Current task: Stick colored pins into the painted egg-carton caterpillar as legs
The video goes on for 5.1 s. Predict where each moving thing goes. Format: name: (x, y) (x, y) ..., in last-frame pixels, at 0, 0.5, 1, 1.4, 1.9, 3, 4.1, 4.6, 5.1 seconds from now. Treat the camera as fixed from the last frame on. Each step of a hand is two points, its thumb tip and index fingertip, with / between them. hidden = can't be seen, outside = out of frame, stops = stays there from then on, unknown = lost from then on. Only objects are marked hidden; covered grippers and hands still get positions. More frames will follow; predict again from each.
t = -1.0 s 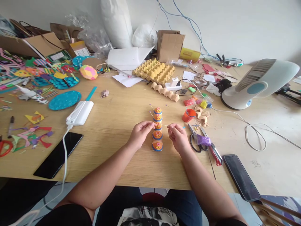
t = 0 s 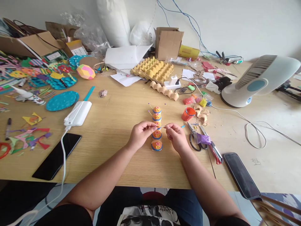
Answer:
thin wooden toothpick pin: (161, 127) (160, 127) (159, 129) (160, 128) (160, 128) (164, 116) stops
left hand: (157, 127)/(156, 126) (156, 127)/(155, 126) (155, 125)/(153, 127) (156, 127)/(157, 123) (155, 126)/(155, 128) (148, 121)/(145, 113) (149, 120)/(147, 113) stops
right hand: (166, 127)/(166, 129) (165, 127)/(165, 129) (163, 129)/(163, 132) (166, 128)/(165, 131) (164, 130)/(164, 130) (167, 113)/(167, 114) (164, 114)/(164, 115) stops

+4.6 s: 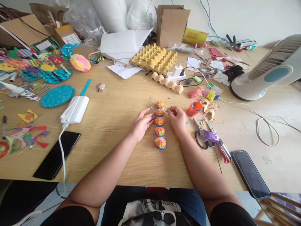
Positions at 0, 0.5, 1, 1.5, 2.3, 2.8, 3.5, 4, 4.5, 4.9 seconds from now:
thin wooden toothpick pin: (166, 112) (165, 112) (165, 112) (165, 112) (165, 112) (165, 111) (166, 122) (167, 133) (166, 134) (165, 131)
left hand: (151, 117)/(150, 108) (152, 117)/(151, 109) (152, 117)/(151, 109) (151, 117)/(150, 109) (152, 118)/(150, 109) (151, 117)/(149, 109) (162, 132)/(161, 126) (165, 134)/(165, 134) (165, 135)/(165, 135) (164, 134)/(165, 132)
right hand: (168, 110)/(168, 111) (168, 110)/(167, 112) (168, 111)/(167, 112) (167, 111)/(167, 108) (167, 112)/(166, 111) (168, 113)/(169, 109) (163, 129)/(161, 132) (170, 133)/(167, 134) (166, 135)/(165, 137) (169, 133)/(166, 135)

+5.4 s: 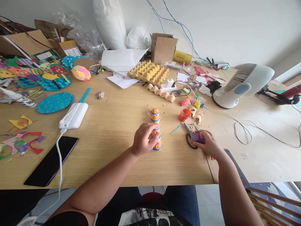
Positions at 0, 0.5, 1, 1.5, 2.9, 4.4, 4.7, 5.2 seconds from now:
small plastic bag of purple clay: (198, 137) (176, 131) (165, 130) (164, 131) (161, 133) (163, 133) (167, 128) (166, 129)
left hand: (158, 133)/(160, 126) (159, 135)/(162, 130) (157, 129)/(158, 129) (158, 130)/(159, 129) (160, 133)/(160, 134) (159, 132)/(159, 132) (153, 124)/(154, 124) (153, 124)/(155, 126)
right hand: (193, 141)/(200, 138) (171, 135)/(182, 134) (159, 136)/(169, 135) (159, 136)/(167, 137) (158, 138)/(162, 139) (159, 136)/(166, 138) (163, 131)/(171, 134) (162, 132)/(170, 134)

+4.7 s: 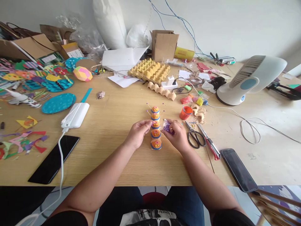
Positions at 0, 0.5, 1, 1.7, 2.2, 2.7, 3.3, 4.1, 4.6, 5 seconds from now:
small plastic bag of purple clay: (166, 127) (166, 128) (169, 126) (189, 128) (197, 132) (198, 136) stops
left hand: (152, 122)/(154, 123) (151, 122)/(154, 124) (150, 120)/(152, 126) (152, 121)/(154, 126) (152, 122)/(155, 127) (155, 125)/(157, 130) (157, 131)/(160, 126) (158, 133)/(159, 131) (157, 131)/(158, 131) (156, 128)/(156, 128)
right hand: (163, 130)/(171, 133) (161, 131)/(170, 133) (165, 127)/(173, 129) (188, 123)/(194, 127) (190, 129)/(194, 135) (155, 131)/(155, 126) (160, 129)/(156, 129) (160, 132)/(160, 134) (160, 131)/(163, 136) (164, 124)/(164, 128)

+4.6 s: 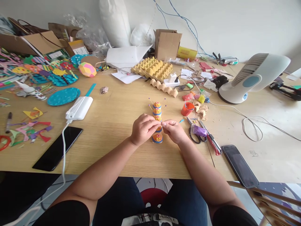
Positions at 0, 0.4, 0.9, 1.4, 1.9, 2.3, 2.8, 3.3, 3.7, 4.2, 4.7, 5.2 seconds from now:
left hand: (159, 124)/(160, 124) (158, 121)/(159, 121) (157, 118)/(160, 118) (157, 118)/(156, 119) (163, 126)/(162, 125) (162, 125)/(162, 125) (161, 125)/(159, 123) (160, 125)/(162, 123) (159, 125)/(160, 125) (158, 121)/(158, 122) stops
right hand: (162, 123)/(165, 129) (167, 117)/(166, 121) (169, 115)/(167, 122) (171, 113)/(172, 122) (175, 113)/(172, 122) (170, 116)/(168, 124) (162, 123)/(161, 126) (163, 123)/(162, 125) (162, 123)/(163, 126) (169, 121)/(169, 121) stops

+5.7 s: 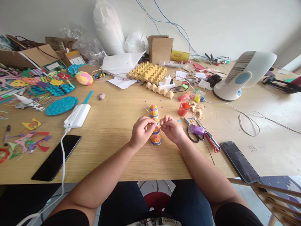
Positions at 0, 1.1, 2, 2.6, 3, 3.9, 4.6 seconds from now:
thin wooden toothpick pin: (159, 124) (160, 122) (190, 102) (190, 99) (190, 98) (163, 119) (161, 122)
right hand: (164, 125)/(167, 121) (165, 119)/(165, 118) (190, 103)/(188, 102) (183, 108)/(185, 107) (188, 100)/(188, 102) (170, 117)/(171, 120) (167, 118)/(170, 124)

